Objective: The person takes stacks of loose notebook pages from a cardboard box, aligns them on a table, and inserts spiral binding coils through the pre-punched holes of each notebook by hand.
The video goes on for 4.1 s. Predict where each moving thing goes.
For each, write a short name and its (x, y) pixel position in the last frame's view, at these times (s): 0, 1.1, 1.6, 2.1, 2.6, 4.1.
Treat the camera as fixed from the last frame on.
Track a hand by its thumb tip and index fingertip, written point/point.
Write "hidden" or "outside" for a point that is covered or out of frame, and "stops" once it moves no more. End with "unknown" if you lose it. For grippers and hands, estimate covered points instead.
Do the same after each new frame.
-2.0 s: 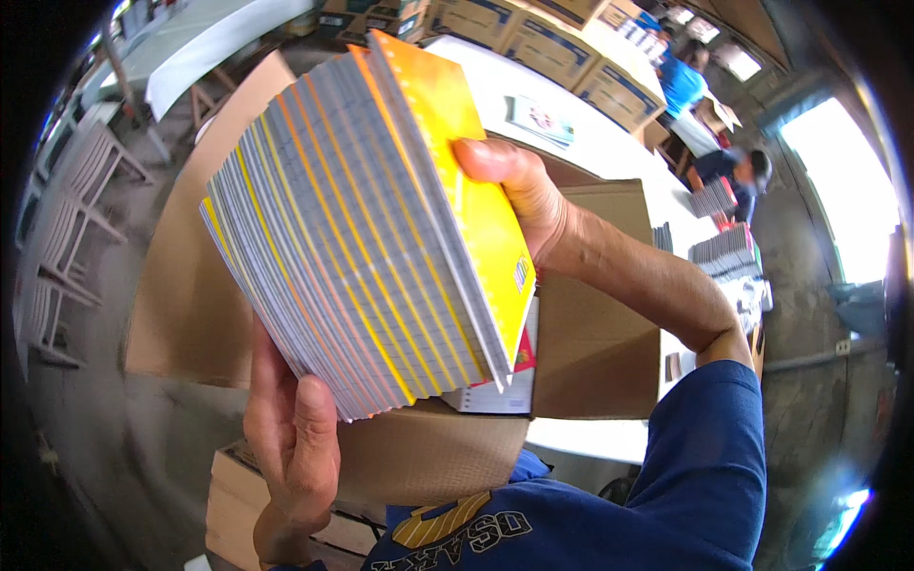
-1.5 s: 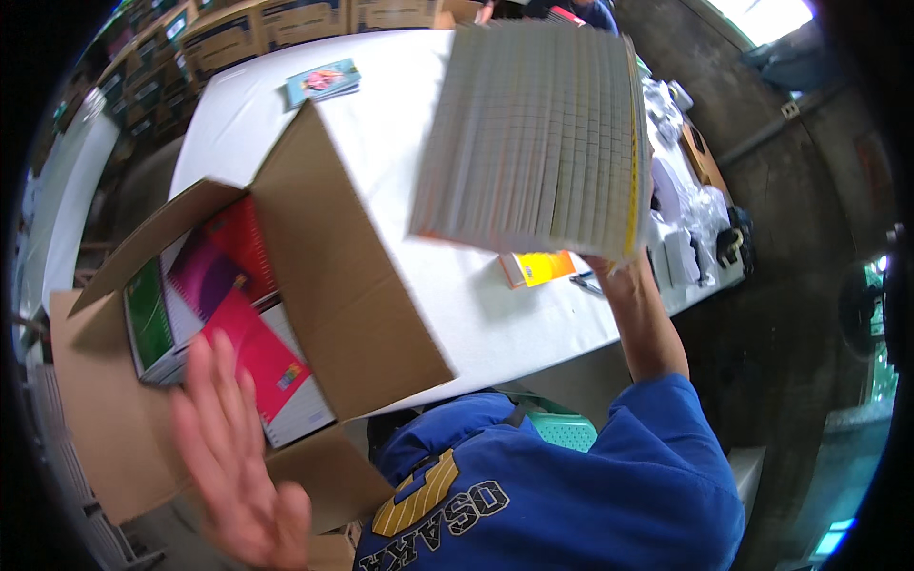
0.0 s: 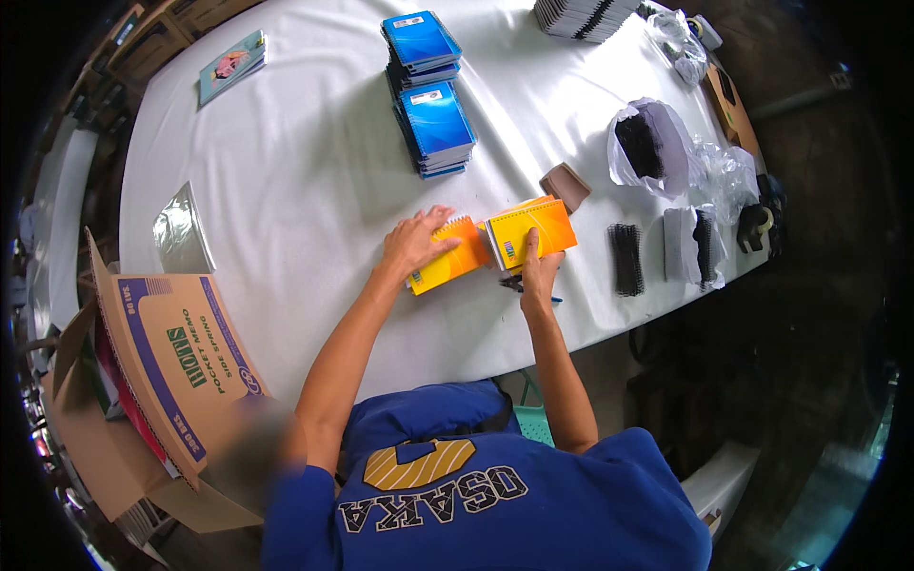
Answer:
stack of yellow notebooks: hidden (196, 419) (196, 419) (196, 419) (204, 416) (178, 425)
left hand: (460, 242)/(447, 205) (156, 509)/(138, 514) (164, 489)/(142, 503) (178, 495)/(149, 510) (181, 494)/(152, 508) (179, 490)/(156, 502)
right hand: (533, 227)/(542, 232) (149, 423)/(150, 433) (230, 378)/(230, 378) (215, 388)/(219, 387) (220, 372)/(223, 390) (193, 397)/(211, 397)

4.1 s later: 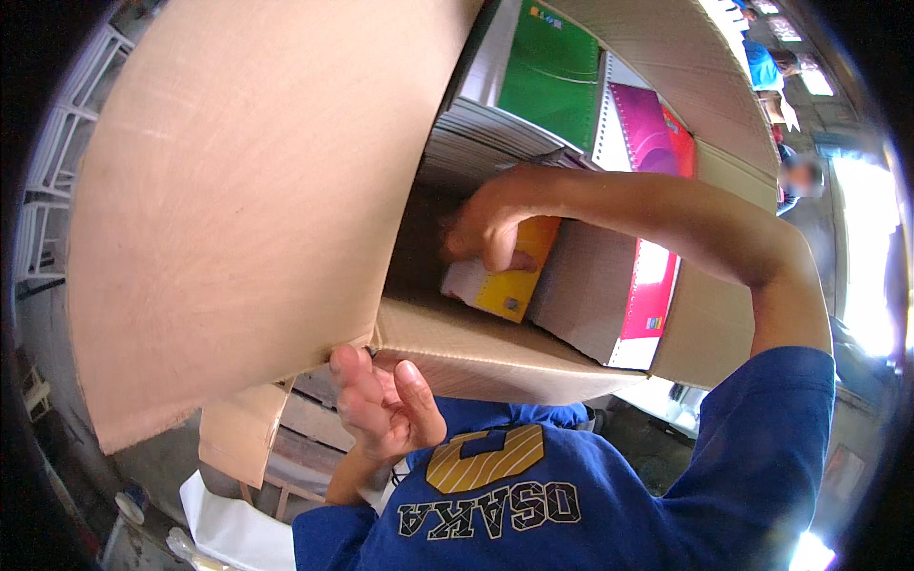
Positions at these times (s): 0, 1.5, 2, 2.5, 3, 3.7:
stack of yellow notebooks: (503, 271) (662, 269) (802, 234) (629, 300) (675, 316) (667, 323)
left hand: (397, 372)/(359, 392) (462, 451)/(292, 423) (633, 362)/(675, 305) (608, 354)/(614, 315) (604, 342)/(607, 315) (591, 342)/(594, 317)
right hand: (536, 259)/(478, 257) (734, 271)/(593, 236) (813, 255)/(808, 210) (640, 307)/(615, 287) (686, 323)/(662, 302) (676, 330)/(663, 303)

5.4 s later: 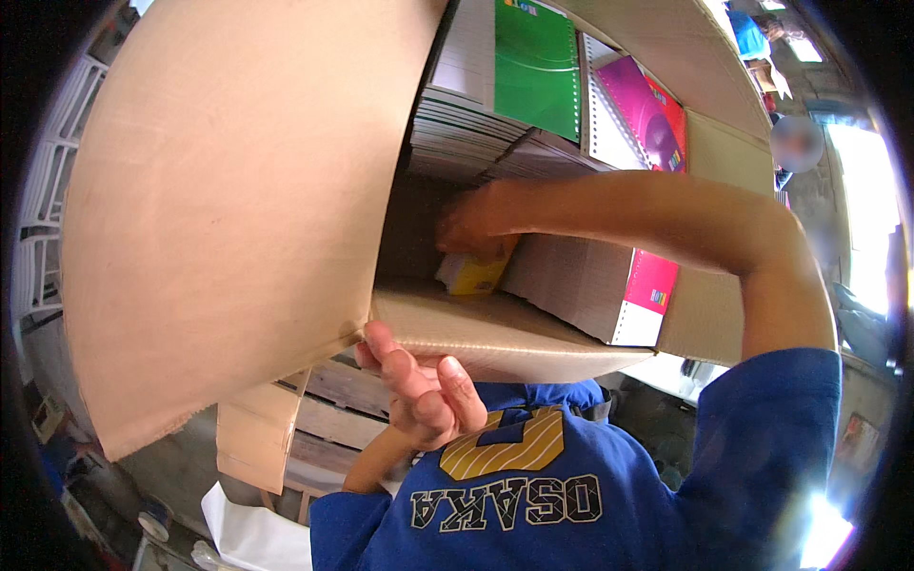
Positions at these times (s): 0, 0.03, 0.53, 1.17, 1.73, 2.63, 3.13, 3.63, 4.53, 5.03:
stack of yellow notebooks: hidden hidden hidden (726, 314) (700, 306) stops
smaller stack of yellow notebooks: (477, 267) (473, 265) (752, 208) (718, 333) (692, 313) (708, 315) (704, 319) (713, 325) stops
left hand: (437, 364)/(439, 402) (436, 364)/(432, 403) (440, 388)/(419, 430) (692, 336)/(694, 295) (674, 308)/(681, 263) (686, 292)/(669, 259) (681, 290)/(669, 264) (652, 275)/(626, 255) (646, 293)/(637, 268) (457, 380)/(438, 377)
right hand: (485, 253)/(464, 247) (481, 253)/(463, 244) (758, 253)/(714, 112) (721, 337)/(709, 319) (695, 318)/(694, 293) (691, 315)/(694, 317) (707, 324)/(710, 323) (666, 351)/(677, 344) stops

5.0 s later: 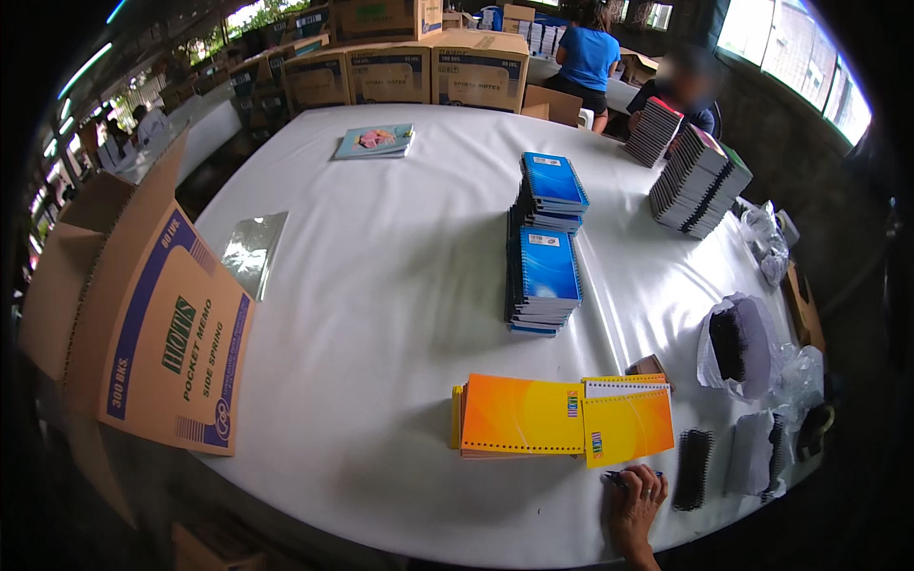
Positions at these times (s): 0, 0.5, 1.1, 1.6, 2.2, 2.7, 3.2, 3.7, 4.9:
stack of yellow notebooks: (521, 415) (521, 415) (521, 415) (521, 415) (521, 415) (521, 415) (505, 382) (491, 388) (458, 443)
blue-handled pliers: (623, 478) (624, 478) (627, 472) (655, 463) (676, 478) stops
left hand: (336, 569)/(325, 566) (353, 551)/(342, 547) outside/(389, 559) (481, 373)/(405, 337) (565, 433)/(590, 404) (492, 450)/(413, 423) (480, 423)/(412, 392) (489, 453)/(479, 430) (459, 479)/(463, 443)
right hand: (615, 490)/(626, 478) (615, 489)/(625, 474) (624, 481)/(622, 462) (651, 467)/(650, 451) (649, 410)/(668, 392) (605, 389)/(610, 373) (466, 369)/(488, 354) (454, 376)/(487, 367) (405, 426)/(450, 409)

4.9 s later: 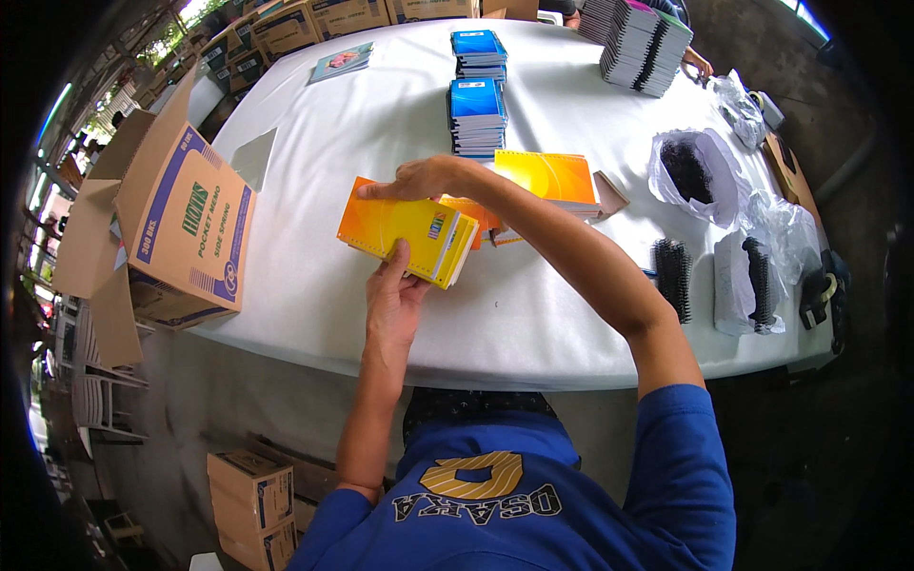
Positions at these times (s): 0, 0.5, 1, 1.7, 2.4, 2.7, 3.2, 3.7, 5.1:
stack of yellow notebooks: (407, 233) (422, 221) (389, 195) (432, 188) (446, 188) (435, 192) (445, 195) (437, 194) (457, 161)
smaller stack of yellow notebooks: (548, 180) (548, 180) (548, 180) (548, 180) (545, 181) (545, 182) (545, 182) (539, 188) (543, 157)
left hand: (398, 243)/(412, 234) (393, 226)/(414, 221) (334, 240)/(377, 226) (399, 162)/(406, 141) (388, 168)/(381, 145) (387, 151)/(418, 156) (384, 161)/(412, 164) (395, 200)/(403, 188) (386, 168)/(392, 163)
right hand: (351, 198)/(401, 212) (380, 188)/(423, 201) (383, 151)/(413, 173) (457, 194)/(455, 199) (579, 187)/(584, 172) (467, 281)/(470, 274) (506, 247)/(508, 236) (611, 210)/(567, 207) (549, 264)/(572, 223)

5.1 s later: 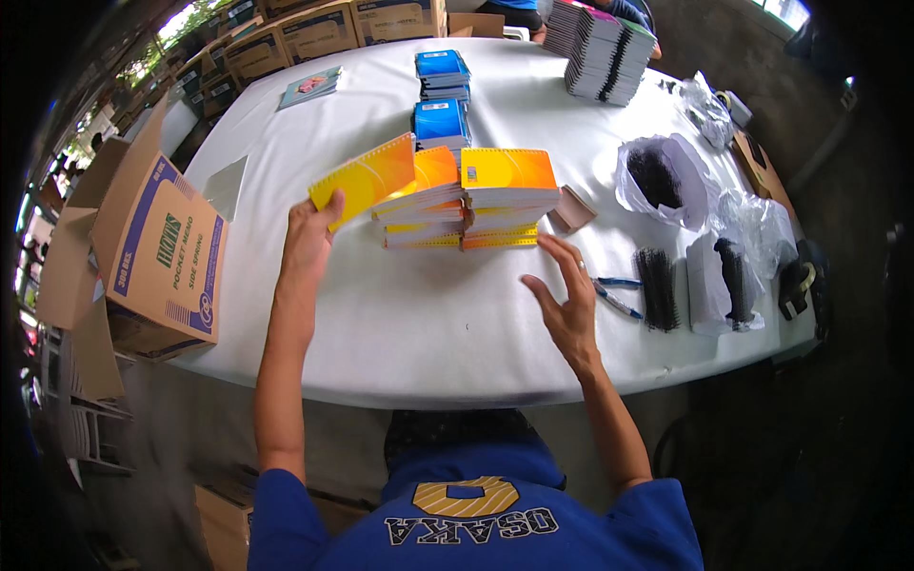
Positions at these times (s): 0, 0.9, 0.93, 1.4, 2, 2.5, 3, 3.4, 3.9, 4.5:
single unbound yellow notebook: (364, 180) (451, 327) (454, 328) (461, 327) (454, 326) (456, 325) (451, 335) (454, 339) (446, 339) (444, 329)
black spiral binding coil: hidden hidden hidden hidden (524, 314) (519, 321) (527, 325) (534, 349) (532, 351) (520, 333)
small brown pad: (573, 208) (573, 208) (573, 208) (573, 208) (573, 208) (573, 208) (573, 208) (565, 208) (571, 233) (492, 310)
left hand: (349, 195)/(356, 190) (481, 331)/(498, 294) (480, 330)/(499, 297) (483, 327)/(493, 290) (492, 327)/(500, 286) (496, 331)/(510, 289) (497, 349)/(502, 312) (499, 363)/(515, 317) (482, 356)/(494, 289) (483, 340)/(479, 268)
right hand: (517, 283)/(538, 240) (525, 309)/(525, 287) (549, 295)/(551, 275) (649, 255)/(652, 254) (518, 316)/(515, 310) (514, 331)/(522, 313) (539, 283)/(541, 278) (569, 229)/(569, 207) (575, 241)/(570, 233) (522, 322)/(497, 308)

